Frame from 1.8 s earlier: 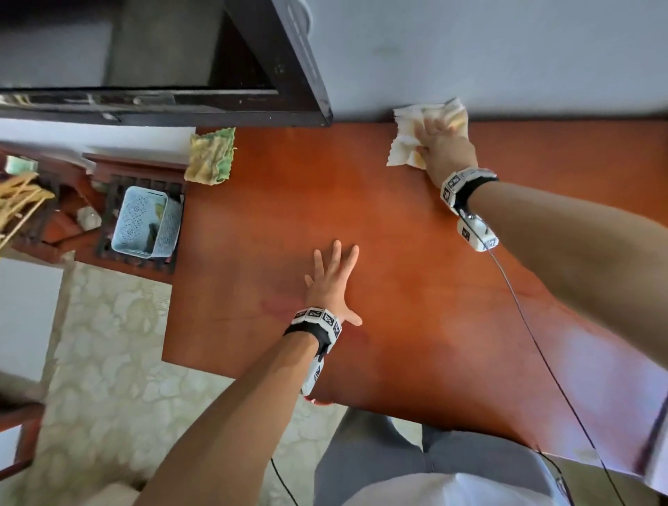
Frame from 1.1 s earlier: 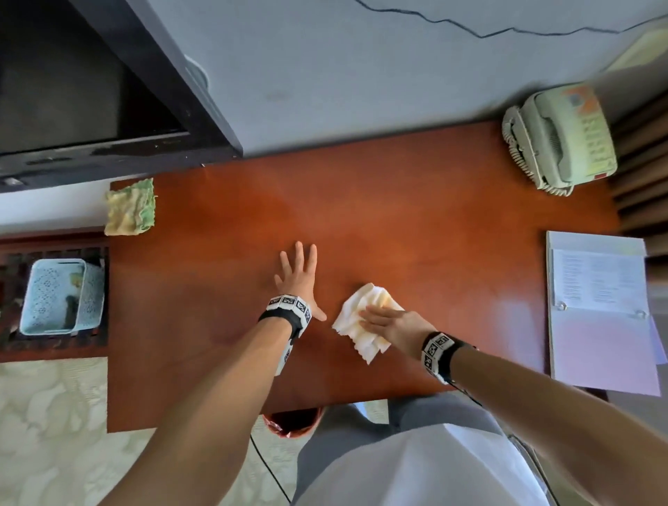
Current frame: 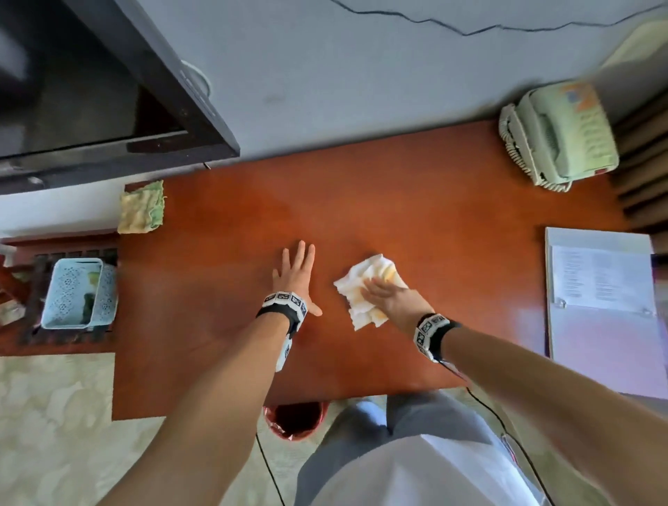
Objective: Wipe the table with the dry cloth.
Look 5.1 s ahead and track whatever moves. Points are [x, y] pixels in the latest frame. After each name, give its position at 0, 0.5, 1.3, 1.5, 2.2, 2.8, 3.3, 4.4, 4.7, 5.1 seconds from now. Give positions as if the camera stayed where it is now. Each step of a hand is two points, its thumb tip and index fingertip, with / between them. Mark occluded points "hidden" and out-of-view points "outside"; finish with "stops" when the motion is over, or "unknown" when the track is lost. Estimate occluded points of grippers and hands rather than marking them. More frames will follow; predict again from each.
white cloth with yellow stains: [372, 290] [389, 319] [375, 157] [385, 206] [418, 369] [390, 156] [423, 236] [416, 166] [414, 144] [433, 246]
left hand: [321, 318]/[311, 247] [338, 305]/[335, 234] [341, 301]/[336, 234] [341, 300]/[337, 234] [378, 361]/[375, 285] [375, 361]/[374, 282] [375, 361]/[373, 282] [395, 319]/[381, 249] stops
right hand: [389, 305]/[360, 286] [413, 331]/[381, 317] [378, 172]/[369, 159] [397, 222]/[379, 208] [452, 383]/[412, 374] [388, 167]/[387, 151] [427, 253]/[413, 237] [417, 177]/[409, 161] [417, 158]/[411, 144] [450, 266]/[425, 247]

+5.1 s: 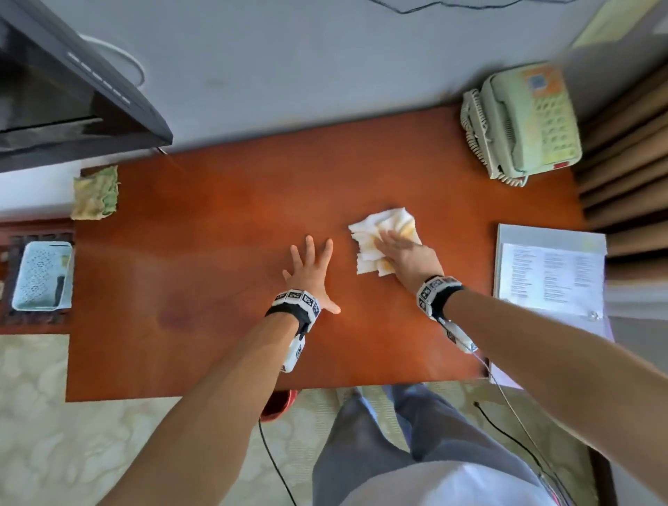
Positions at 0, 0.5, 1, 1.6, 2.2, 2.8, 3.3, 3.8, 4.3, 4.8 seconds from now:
white cloth with yellow stains: [384, 240] [406, 288] [404, 118] [387, 199] [386, 152] [379, 121] [419, 248] [431, 363] [402, 339] [462, 198]
left hand: [339, 315]/[329, 243] [358, 269]/[344, 209] [358, 267]/[344, 207] [359, 267]/[345, 207] [359, 268]/[344, 209] [358, 268]/[344, 209] [358, 270]/[343, 215] [362, 371]/[350, 303] [362, 370]/[350, 304] [381, 355]/[359, 293]
right hand: [400, 261]/[376, 241] [429, 311]/[400, 288] [406, 132]/[401, 110] [403, 213]/[381, 196] [396, 168]/[384, 152] [382, 133]/[379, 125] [442, 269]/[414, 249] [458, 408]/[424, 375] [419, 364]/[395, 346] [463, 219]/[465, 197]

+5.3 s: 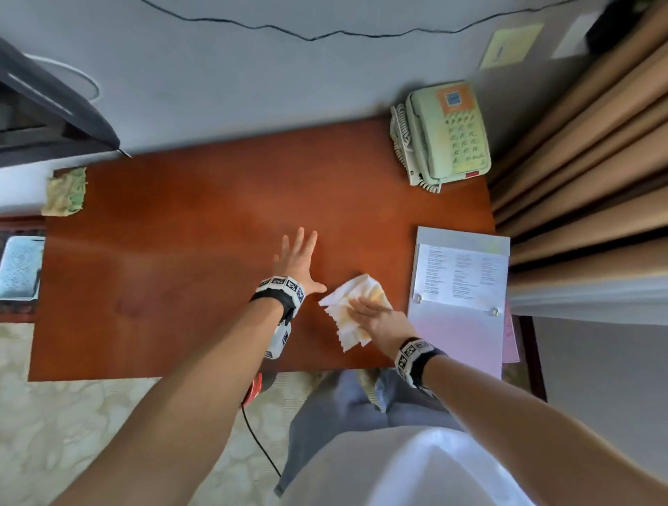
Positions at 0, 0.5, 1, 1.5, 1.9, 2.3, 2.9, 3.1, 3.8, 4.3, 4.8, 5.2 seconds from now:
white cloth with yellow stains: [356, 309] [358, 199] [359, 126] [366, 197] [365, 128] [376, 212] [362, 300] [373, 232] [366, 310] [370, 279] [509, 294] [542, 345]
left hand: [324, 291]/[313, 233] [328, 276]/[321, 216] [327, 276]/[321, 217] [328, 272]/[321, 216] [327, 279]/[321, 219] [325, 279]/[321, 218] [322, 314]/[299, 261] [323, 317]/[301, 260] [322, 316]/[300, 259] [322, 317]/[300, 259] [408, 350]/[416, 300] [426, 378]/[444, 332]
right hand: [376, 322]/[348, 305] [364, 213]/[353, 194] [363, 138]/[357, 122] [375, 211]/[360, 193] [371, 145]/[360, 118] [392, 233]/[369, 209] [385, 307]/[353, 296] [386, 246]/[364, 225] [391, 315]/[360, 311] [394, 295]/[364, 269] [513, 315]/[506, 288] [542, 369]/[541, 346]

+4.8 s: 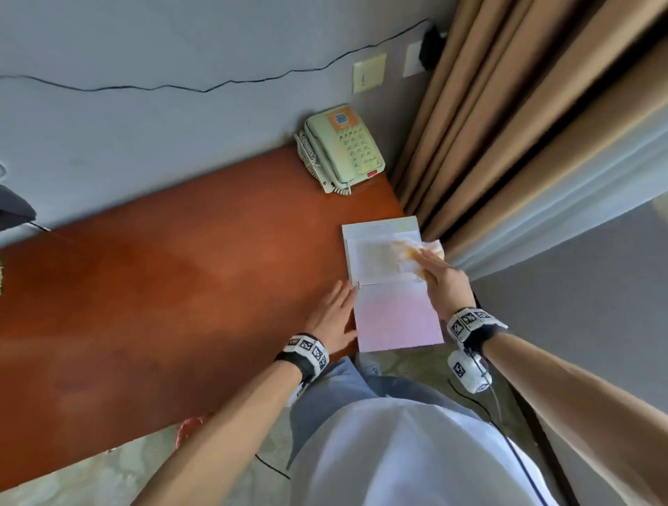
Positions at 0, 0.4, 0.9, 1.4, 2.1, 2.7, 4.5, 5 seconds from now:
white cloth with yellow stains: [420, 256] [460, 291] [405, 301] [411, 295] [324, 323] [407, 261] [393, 219] [335, 254]
pink and grey binder with printed sheet: [389, 282] [390, 280] [412, 242] [408, 225] [411, 227] [404, 207] [389, 181] [388, 181]
left hand: [359, 331]/[354, 285] [382, 352]/[386, 307] [387, 268]/[389, 255] [387, 240]/[389, 229] [383, 242]/[386, 231] [373, 207]/[377, 204] [350, 186]/[351, 183] [353, 188]/[351, 188]
right hand: [428, 271]/[415, 251] [466, 310]/[460, 292] [410, 335]/[397, 310] [433, 318]/[405, 296] [336, 342]/[317, 330] [427, 293]/[404, 271] [387, 233]/[384, 215] [346, 269]/[328, 247]

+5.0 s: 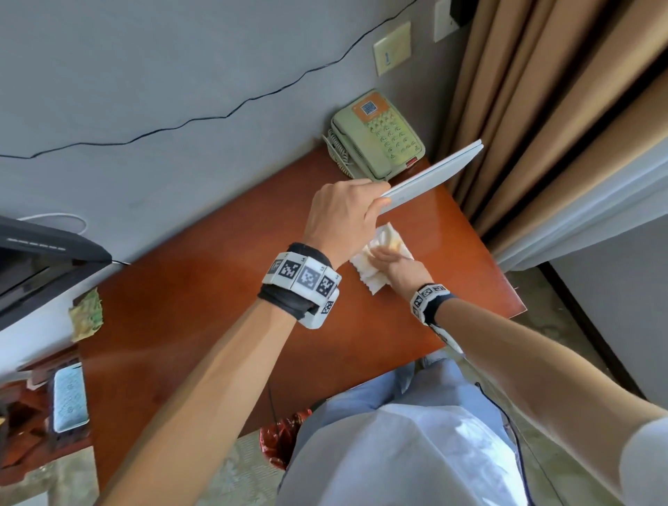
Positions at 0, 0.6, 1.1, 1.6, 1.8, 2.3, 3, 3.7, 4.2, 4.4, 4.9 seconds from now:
white cloth with yellow stains: [381, 256] [375, 270] [435, 259] [545, 259] [520, 254] [452, 183] [339, 234] [412, 179] [427, 175] stops
pink and grey binder with printed sheet: [426, 179] [425, 181] [442, 209] [455, 278] [444, 289] [445, 286] [448, 278] stops
left hand: [385, 196]/[383, 196] [383, 194]/[379, 200] [417, 239]/[415, 235] [464, 346]/[469, 356] [458, 363]/[467, 360] [465, 365]/[457, 288] [323, 285]/[305, 261] [413, 286]/[410, 255] [367, 183]/[353, 184] [360, 176]/[355, 182] [355, 172]/[357, 174]
right hand: [395, 270]/[372, 249] [388, 280]/[364, 266] [444, 280]/[428, 262] [569, 271]/[556, 255] [542, 262]/[527, 251] [468, 193]/[453, 185] [350, 250]/[337, 241] [413, 197]/[400, 188] [437, 192]/[420, 178] [436, 197]/[422, 182] [436, 192]/[421, 176]

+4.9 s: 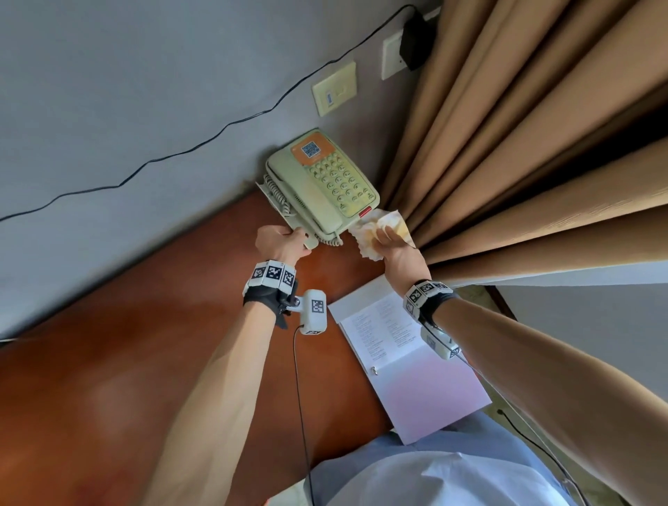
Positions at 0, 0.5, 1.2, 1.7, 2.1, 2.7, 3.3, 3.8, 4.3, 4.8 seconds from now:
white cloth with yellow stains: [380, 233] [363, 216] [315, 204] [301, 255] [280, 172] [307, 162] [309, 181] [359, 210] [304, 330] [285, 316]
pale green corded telephone: [320, 186] [275, 207] [230, 233] [221, 247] [215, 265] [223, 261] [244, 245] [277, 223] [292, 210] [292, 210]
left hand: [300, 236]/[302, 240] [244, 258]/[247, 254] [213, 291]/[212, 289] [197, 295]/[196, 298] [191, 318]/[191, 313] [209, 319]/[208, 311] [231, 301]/[232, 296] [261, 276]/[264, 275] [263, 297]/[275, 298] [244, 363]/[217, 338]
right hand: [391, 252]/[373, 231] [369, 237]/[352, 214] [337, 219]/[307, 211] [317, 271]/[291, 265] [296, 186]/[272, 174] [316, 177]/[304, 173] [331, 194]/[308, 191] [386, 221]/[370, 213] [305, 320]/[293, 318] [300, 340]/[282, 318]

